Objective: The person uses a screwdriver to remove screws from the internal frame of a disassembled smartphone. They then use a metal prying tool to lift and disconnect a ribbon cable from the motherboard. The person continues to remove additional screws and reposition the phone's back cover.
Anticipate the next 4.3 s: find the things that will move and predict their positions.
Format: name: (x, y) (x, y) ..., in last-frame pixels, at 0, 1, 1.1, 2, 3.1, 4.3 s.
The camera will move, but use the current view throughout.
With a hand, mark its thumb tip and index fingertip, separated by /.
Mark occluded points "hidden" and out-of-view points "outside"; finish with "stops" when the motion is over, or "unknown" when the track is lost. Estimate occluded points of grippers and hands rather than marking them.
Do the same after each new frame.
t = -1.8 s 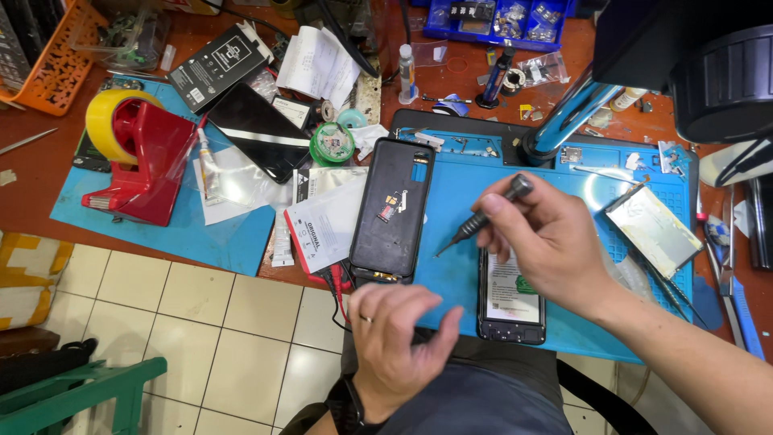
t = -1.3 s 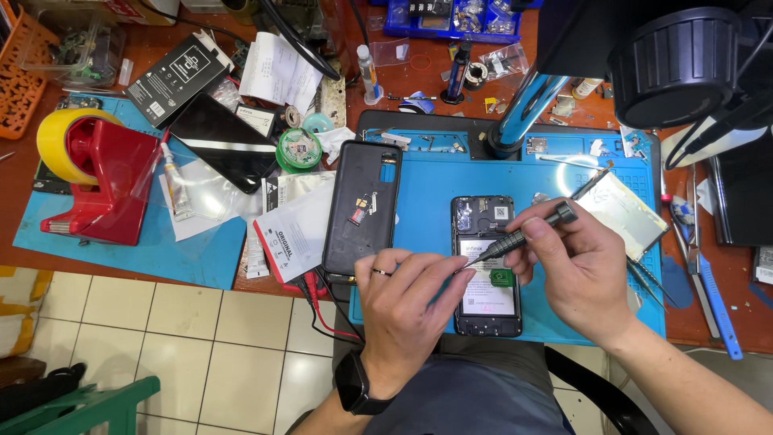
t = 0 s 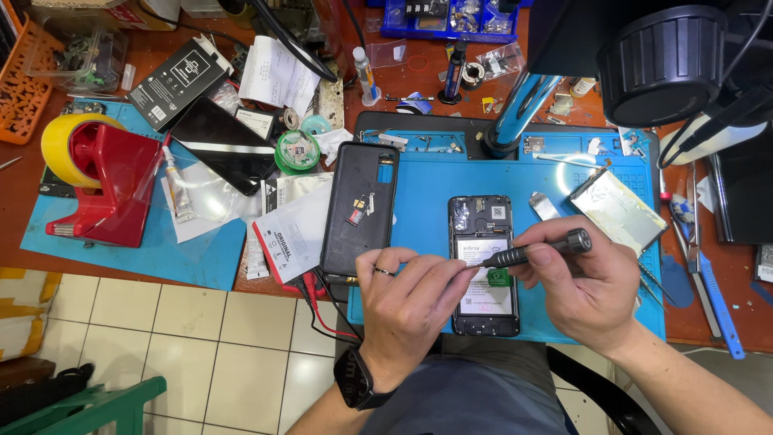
black precision screwdriver: (524, 254) (538, 247) (538, 232) (511, 220) hidden hidden
left hand: (475, 263)/(460, 267) (477, 264)/(462, 266) (474, 268)/(462, 269) (472, 284)/(464, 281) (444, 275)/(447, 267) (448, 276)/(451, 274)
right hand: (536, 246)/(524, 240) (555, 234)/(542, 231) (547, 219)/(539, 218) (494, 221)/(495, 214) (462, 227)/(509, 236) (470, 232)/(488, 217)

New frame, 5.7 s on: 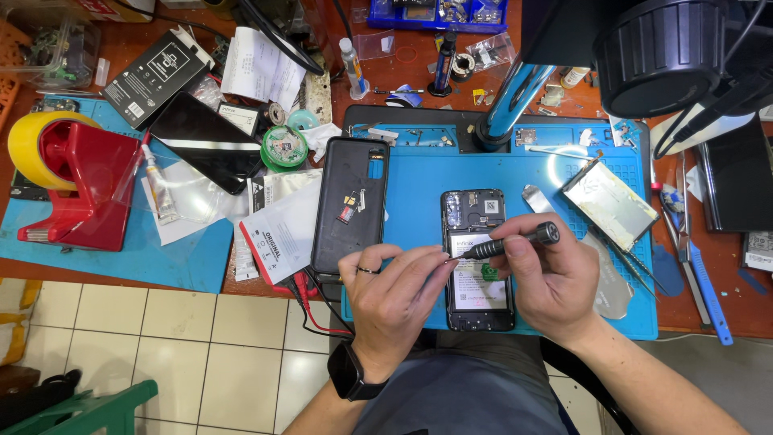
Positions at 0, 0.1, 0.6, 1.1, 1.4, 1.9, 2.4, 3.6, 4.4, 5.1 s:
black precision screwdriver: (501, 247) (502, 247) (505, 247) (504, 247) (506, 246) (556, 213) (547, 208) (536, 201) (549, 178) (531, 174)
left hand: (448, 255)/(442, 256) (449, 255)/(441, 258) (450, 257)/(443, 260) (451, 258)/(445, 259) (453, 259)/(445, 260) (465, 267)/(457, 268) (489, 272)/(479, 271) (464, 297)/(453, 307) (467, 290)/(455, 295) (450, 285)/(444, 288)
right hand: (515, 236)/(502, 235) (515, 237)/(502, 236) (519, 238)/(505, 235) (517, 239)/(504, 236) (518, 238)/(504, 235) (561, 204)/(555, 204) (547, 199)/(543, 197) (517, 221)/(537, 201) (545, 175)/(549, 178) (529, 170)/(530, 164)

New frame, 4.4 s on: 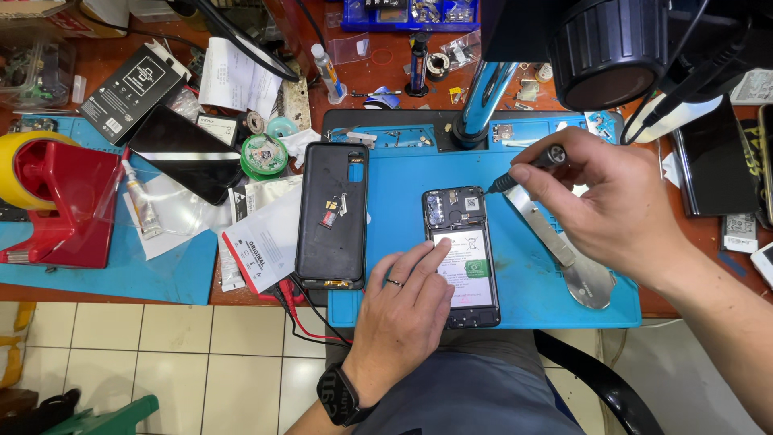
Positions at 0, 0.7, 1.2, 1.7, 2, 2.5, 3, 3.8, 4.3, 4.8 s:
black precision screwdriver: (523, 172) (506, 168) (464, 164) (466, 163) (468, 170) (456, 169) (447, 164) (535, 192) (528, 273) (484, 268)
small silver metal bracket: (343, 204) (343, 204) (343, 204) (343, 204) (343, 204) (343, 204) (343, 204) (414, 249) (467, 282) (431, 277)
left hand: (450, 286)/(439, 292) (433, 282)/(428, 285) (439, 289)/(435, 289) (438, 288)/(434, 288) (434, 288)/(434, 293) (407, 254)/(409, 253) (349, 218)/(332, 193) (339, 186)/(336, 193) (465, 297)/(469, 290) (385, 257)/(353, 226)
right hand: (518, 169)/(523, 172) (504, 164)/(505, 159) (459, 161)/(465, 159) (461, 161)/(466, 161) (453, 187)/(468, 166) (446, 180)/(453, 154) (443, 179)/(457, 169) (510, 191)/(514, 209) (486, 289)/(474, 289) (448, 275)/(445, 273)

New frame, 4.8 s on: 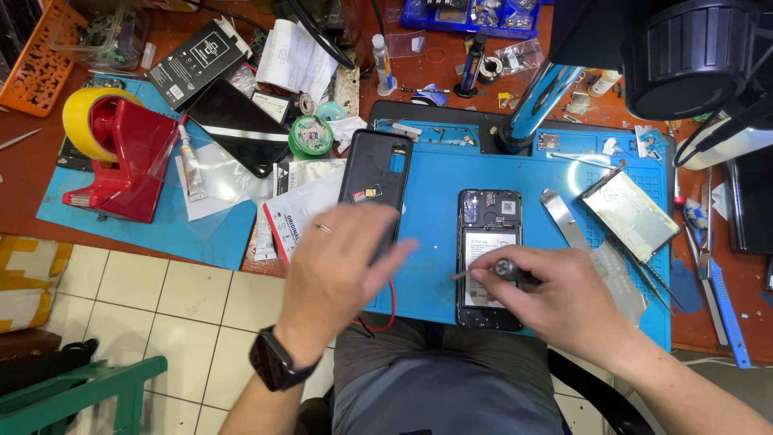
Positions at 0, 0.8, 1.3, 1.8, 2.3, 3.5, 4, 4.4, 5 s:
black precision screwdriver: (516, 274) (489, 262) (505, 253) (509, 246) (580, 240) (531, 264) (509, 259) stops
black phone case with SIM tray: (372, 187) (369, 199) (328, 183) (226, 188) (268, 194) (270, 203) (272, 205) (267, 206) (266, 208)
small silver metal bracket: (460, 275) (431, 264) stops
left hand: (421, 247)/(395, 213) (344, 195)/(328, 205) (293, 187)/(291, 207) (188, 202)/(193, 220) (235, 203)/(238, 224) (238, 211)/(242, 229) (242, 214)/(243, 233) (236, 215)/(236, 234) (235, 217)/(235, 234)
right hand: (478, 276)/(475, 274) (479, 265)/(475, 261) (484, 257)/(506, 258) (489, 250)/(504, 250) (550, 240)/(563, 242) (510, 265)/(518, 238) (515, 268)/(494, 220) (518, 265)/(495, 219) (516, 260)/(498, 218)

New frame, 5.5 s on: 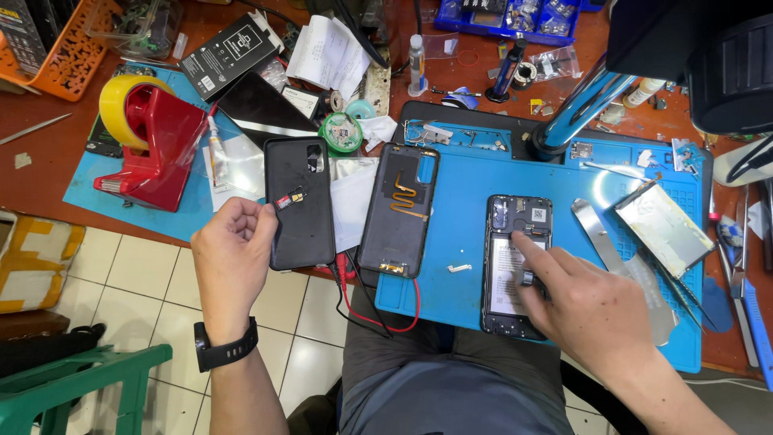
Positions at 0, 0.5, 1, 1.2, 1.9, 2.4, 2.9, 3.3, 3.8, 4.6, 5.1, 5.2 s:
black precision screwdriver: (527, 275) (369, 302) (407, 361) (439, 408) (555, 392) (522, 288) (573, 251) (587, 232) (583, 227) (609, 248) (586, 201) (583, 199)
black phone case with SIM tray: (300, 203) (310, 194) stops
phone back cover with orange ribbon cable: (399, 211) (399, 211) (420, 236) (444, 264) (446, 288) (483, 301) (492, 295) (493, 293) (490, 295) (487, 287) stops
left hand: (268, 208)/(268, 225) (282, 203)/(280, 221) (289, 194)/(285, 221) (288, 193)/(282, 227) (422, 287)/(438, 245) (473, 312)/(474, 253) (482, 309)/(447, 226) (493, 303)/(460, 225) (527, 283)/(508, 244) (531, 235)/(533, 240) (532, 236)/(541, 235) (531, 235)/(541, 236)
right hand: (534, 281)/(519, 239) (397, 273)/(389, 269) (408, 314)/(411, 309) (430, 357)/(434, 348) (449, 383)/(453, 375) (474, 287)/(500, 278) (527, 250)/(531, 264) (544, 234)/(550, 261) (538, 234)/(543, 262) (585, 241)/(578, 235) (548, 214)/(562, 226) (545, 217)/(561, 227)

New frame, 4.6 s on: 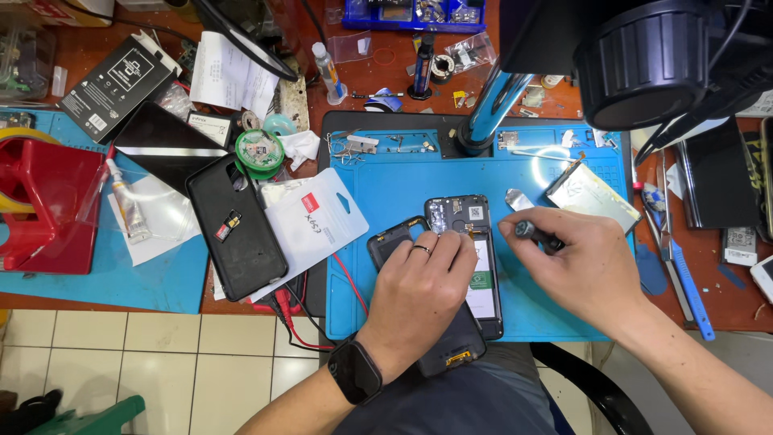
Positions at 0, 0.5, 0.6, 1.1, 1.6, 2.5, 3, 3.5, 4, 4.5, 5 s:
black precision screwdriver: (537, 236) (510, 192) (507, 190) (502, 191) (500, 188) (500, 187) (501, 187) (497, 187) (493, 189) (481, 185) (488, 184)
right hand: (514, 233)/(507, 227) (476, 211)/(491, 221) (474, 214)/(490, 221) (470, 218)/(519, 221) (472, 218)/(495, 222) (475, 217)/(485, 219) (476, 218)/(487, 220) (480, 218)/(488, 216) (484, 214)/(491, 216) stops

